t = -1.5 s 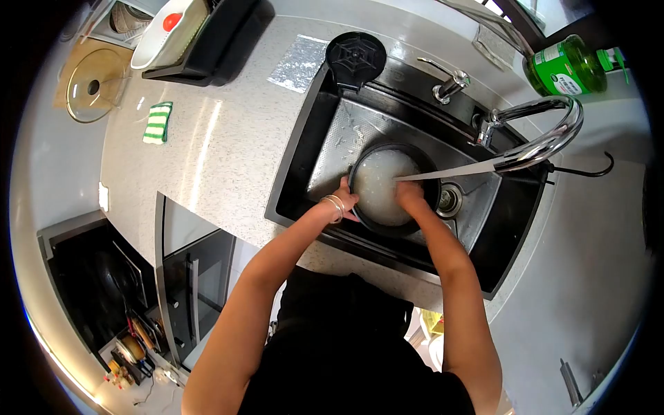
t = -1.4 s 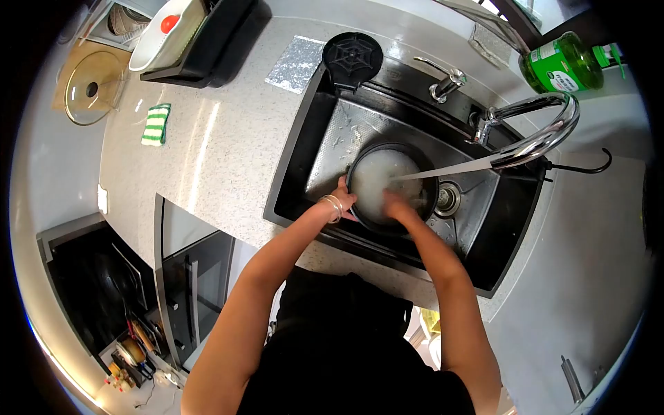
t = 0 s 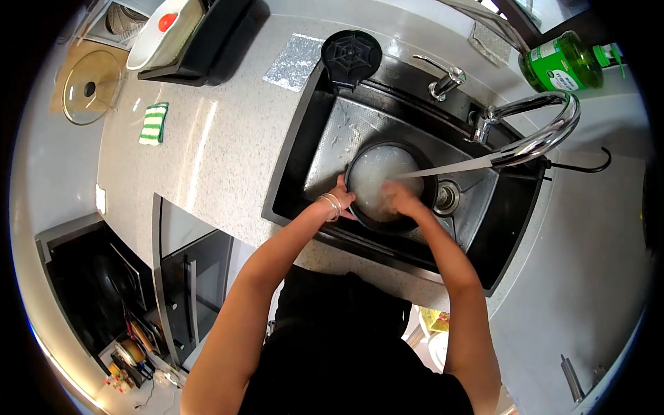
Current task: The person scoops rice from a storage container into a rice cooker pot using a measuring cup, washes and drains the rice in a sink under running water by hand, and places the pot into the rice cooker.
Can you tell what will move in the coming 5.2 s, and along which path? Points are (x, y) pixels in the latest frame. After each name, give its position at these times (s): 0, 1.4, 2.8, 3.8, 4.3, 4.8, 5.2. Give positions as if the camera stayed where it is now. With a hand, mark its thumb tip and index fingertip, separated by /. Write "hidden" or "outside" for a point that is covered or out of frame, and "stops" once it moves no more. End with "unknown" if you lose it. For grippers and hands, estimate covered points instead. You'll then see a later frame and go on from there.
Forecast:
chrome faucet handle: (477, 138) (477, 138) (477, 138) (477, 138) (477, 138) (473, 134) (475, 125)
left hand: (355, 196)/(345, 176) (355, 195)/(343, 176) (355, 196)/(345, 176) (356, 192)/(347, 174) (359, 188)/(349, 171) (293, 165)/(292, 145) (287, 151)/(275, 123)
right hand: (387, 202)/(381, 193) (366, 180)/(367, 167) (377, 199)/(373, 190) (401, 149)/(393, 148) (404, 151)/(396, 151) (458, 144)/(455, 147) (439, 179)/(454, 167)

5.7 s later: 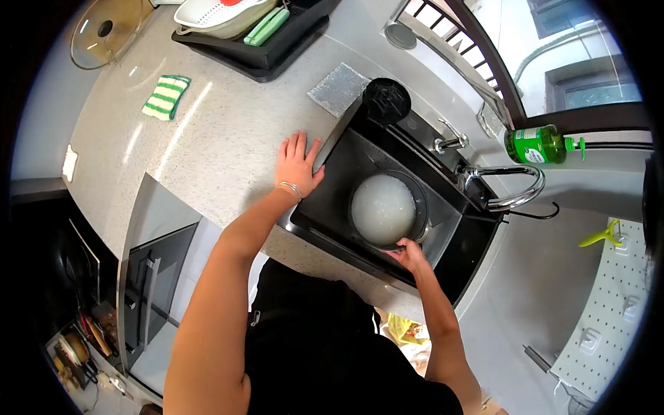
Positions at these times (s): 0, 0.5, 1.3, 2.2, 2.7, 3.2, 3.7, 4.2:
black rice cooker pot: (388, 211) (402, 224) (427, 242) (440, 253) (447, 255) (451, 253) stops
right hand: (398, 242)/(391, 238) (419, 257)/(413, 252) (444, 277)/(446, 268) (458, 286)/(470, 271) (466, 286)/(486, 276) (472, 286)/(492, 272) stops

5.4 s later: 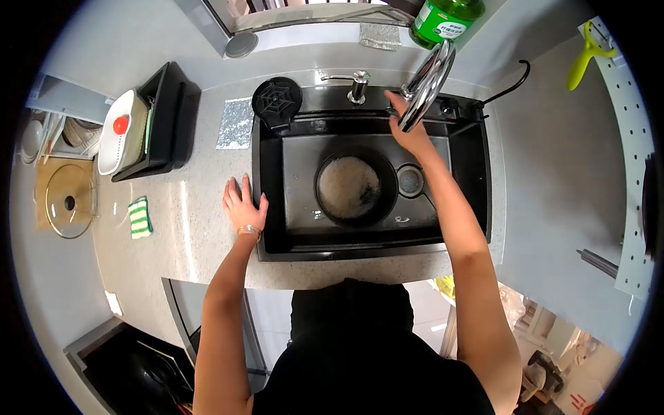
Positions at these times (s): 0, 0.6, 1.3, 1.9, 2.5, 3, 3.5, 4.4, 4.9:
right hand: (395, 118)/(390, 98) (395, 188)/(401, 176) (357, 172)/(354, 171) (366, 177)/(364, 171) (346, 189)/(344, 172) (357, 204)/(353, 189) (344, 186)/(343, 176) (370, 188)/(372, 179) (354, 194)/(350, 179)

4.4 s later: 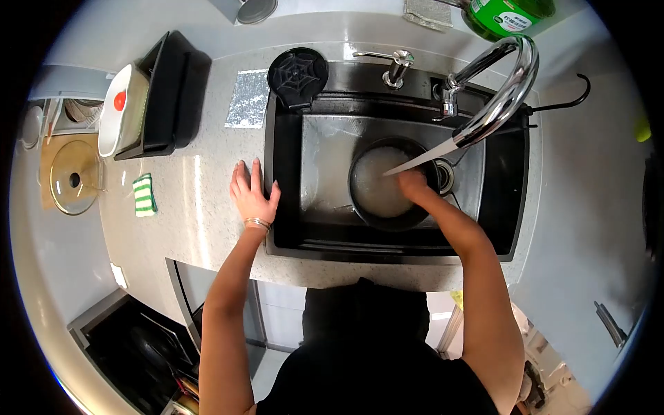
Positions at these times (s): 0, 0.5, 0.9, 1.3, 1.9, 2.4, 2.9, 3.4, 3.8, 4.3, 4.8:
right hand: (396, 182)/(399, 171) (378, 187)/(375, 169) (365, 176)/(370, 167) (380, 207)/(374, 199) (397, 191)/(394, 178) (384, 189)/(378, 178) (364, 190)/(365, 178) (388, 187)/(383, 180) (390, 187)/(388, 176) (383, 150)/(374, 154) (390, 166)/(393, 160)

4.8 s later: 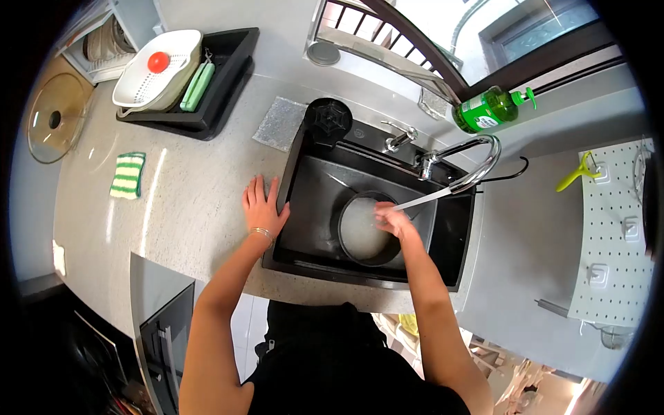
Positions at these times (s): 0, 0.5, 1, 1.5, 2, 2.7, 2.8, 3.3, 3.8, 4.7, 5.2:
black rice cooker pot: (369, 228) (369, 228) (368, 226) (389, 229) (412, 233) (430, 237) (432, 238) (436, 240) (439, 238) (378, 207) (389, 216)
left hand: (285, 204)/(276, 178) (314, 214)/(315, 190) (274, 199)/(263, 180) (270, 201)/(259, 182) (269, 202)/(259, 184) unknown
right hand: (378, 208)/(378, 205) (408, 193)/(411, 187) (390, 251)/(383, 248) (415, 252)/(416, 241) (438, 256)/(445, 242) (456, 257)/(473, 239) (458, 257)/(476, 239) (464, 259)/(479, 239) (468, 257)/(483, 238) (412, 223)/(416, 217) (422, 183)/(420, 179)

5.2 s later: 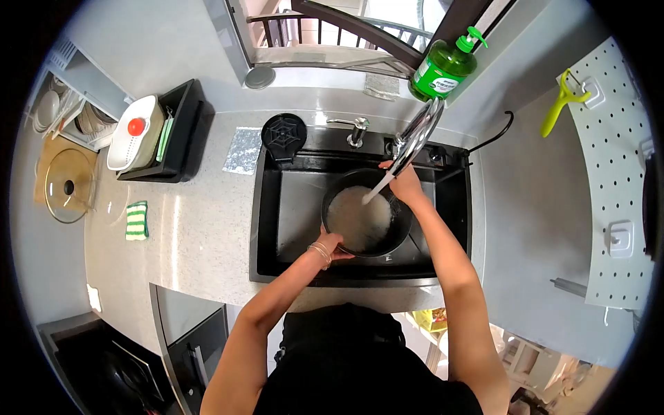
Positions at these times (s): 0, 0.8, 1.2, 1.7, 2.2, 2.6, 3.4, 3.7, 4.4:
black rice cooker pot: (365, 213) (366, 214) (364, 216) (361, 215) (360, 226) (358, 226) (359, 226) (360, 223) (353, 220)
left hand: (342, 241)/(331, 222) (343, 243)/(323, 223) (342, 245)/(324, 223) (341, 242)/(323, 223) (334, 245)/(322, 225) (333, 243)/(321, 227) (335, 242)/(323, 228) (336, 241)/(324, 226) (333, 242)/(318, 228)
right hand: (388, 172)/(385, 167) (386, 171)/(391, 166) (383, 154)/(390, 148) (397, 178)/(395, 168) (339, 229)/(339, 227) (360, 246)/(356, 238) (348, 220)/(347, 219) (353, 249)/(352, 242) (348, 213)/(349, 210)

